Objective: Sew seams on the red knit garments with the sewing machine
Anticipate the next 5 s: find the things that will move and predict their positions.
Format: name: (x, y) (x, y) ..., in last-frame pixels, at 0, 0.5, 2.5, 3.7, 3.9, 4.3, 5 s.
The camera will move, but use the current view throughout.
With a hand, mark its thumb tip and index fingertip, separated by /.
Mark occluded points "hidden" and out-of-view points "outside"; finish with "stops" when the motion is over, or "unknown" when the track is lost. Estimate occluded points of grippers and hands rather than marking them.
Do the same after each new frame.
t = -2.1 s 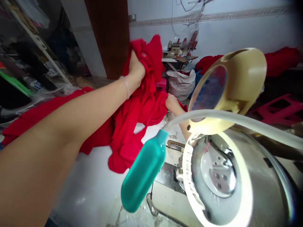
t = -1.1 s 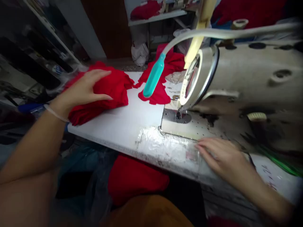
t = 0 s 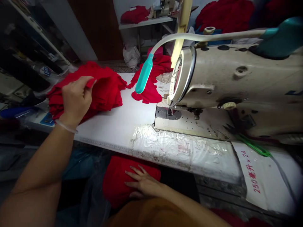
red knit panel with straps: (94, 82) (146, 128) (172, 137) (167, 134) (166, 136) (167, 134) (166, 136)
left hand: (95, 85)/(97, 79) (148, 119)/(151, 114) (132, 134)/(147, 120) (141, 141)/(157, 119) (148, 138)/(157, 119) (151, 141)/(158, 118) (137, 138)/(150, 119)
right hand: (130, 200)/(124, 185) (158, 150)/(160, 152) (213, 155)/(219, 154) (164, 168)/(163, 162) (173, 144)/(178, 149) (187, 148)/(196, 156) (186, 141)/(190, 147)

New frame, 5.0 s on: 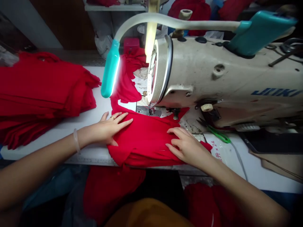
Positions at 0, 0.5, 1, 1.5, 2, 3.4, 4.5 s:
red knit panel with straps: (148, 139) (152, 135) (152, 135) (152, 135) (152, 135) (160, 132) (160, 128)
red knit fabric piece: (113, 189) (113, 189) (121, 200) (118, 199) (115, 201) (116, 138) (123, 133)
left hand: (117, 146)/(131, 121) (112, 207)/(123, 187) (127, 210)/(120, 177) (116, 202)/(114, 170) (132, 220)/(138, 183) (135, 115)/(137, 115) (147, 141)/(152, 138)
right hand: (168, 142)/(171, 147) (160, 203)/(160, 205) (149, 203)/(143, 183) (143, 192)/(142, 185) (140, 208)/(138, 212) (147, 153)/(137, 150) (156, 137)/(152, 137)

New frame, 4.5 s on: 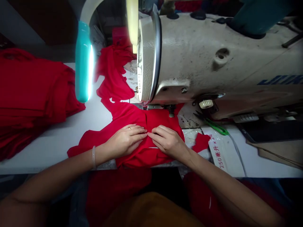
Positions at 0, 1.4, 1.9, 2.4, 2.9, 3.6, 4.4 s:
red knit panel with straps: (156, 125) (153, 125) (150, 124) (153, 135) (154, 138) (154, 134) (161, 143)
red knit fabric piece: (116, 136) (113, 116) (112, 116) (121, 138) (127, 136) (131, 132) (130, 153)
left hand: (143, 141)/(148, 138) (135, 113)/(142, 115) (136, 111)/(141, 113) (138, 124)/(142, 122) (141, 126)/(143, 122) (141, 172)/(135, 155) (123, 186)/(111, 181)
right hand: (152, 136)/(148, 136) (257, 127)/(256, 113) (197, 132)/(194, 126) (153, 118)/(151, 116) (152, 123)/(147, 111) (168, 133)/(154, 127) (144, 186)/(142, 185)

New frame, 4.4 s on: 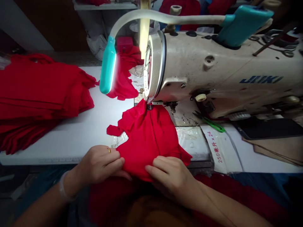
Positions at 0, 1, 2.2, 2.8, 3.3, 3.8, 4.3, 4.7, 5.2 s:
red knit panel with straps: (163, 139) (163, 132) (164, 126) (161, 117) (158, 130) (157, 129) (162, 131) (163, 130) (161, 128)
red knit fabric piece: (138, 140) (136, 133) (138, 124) (133, 114) (126, 112) (128, 112) (132, 122) (132, 122) (131, 120)
left hand: (131, 170)/(120, 167) (142, 144)/(146, 139) (143, 143)/(153, 140) (145, 125)/(149, 125) (142, 117)/(146, 115) (144, 126)/(140, 127) (152, 136)/(153, 133) (151, 142)/(154, 140) (148, 140)/(152, 136)
right hand: (150, 170)/(148, 171) (154, 163)/(153, 151) (160, 151)/(157, 142) (153, 135)/(152, 127) unknown

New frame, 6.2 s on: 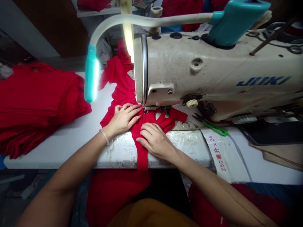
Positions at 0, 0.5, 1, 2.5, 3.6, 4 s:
red knit panel with straps: (148, 122) (155, 124) (155, 120) (129, 81) hidden hidden
red knit fabric piece: (121, 107) (127, 124) (127, 122) (119, 79) hidden hidden
red knit panel with straps: hidden hidden hidden (32, 91) (113, 142) (110, 146)
left hand: (138, 117)/(141, 111) (141, 126)/(146, 119) (143, 125)/(146, 123) (123, 95)/(128, 92) (104, 103)/(104, 98) (110, 131)/(107, 133)
right hand: (139, 137)/(141, 133) (151, 126)/(150, 118) (152, 133)/(147, 126) (162, 118)/(161, 109) (125, 152)/(126, 152) (126, 146)/(126, 127)

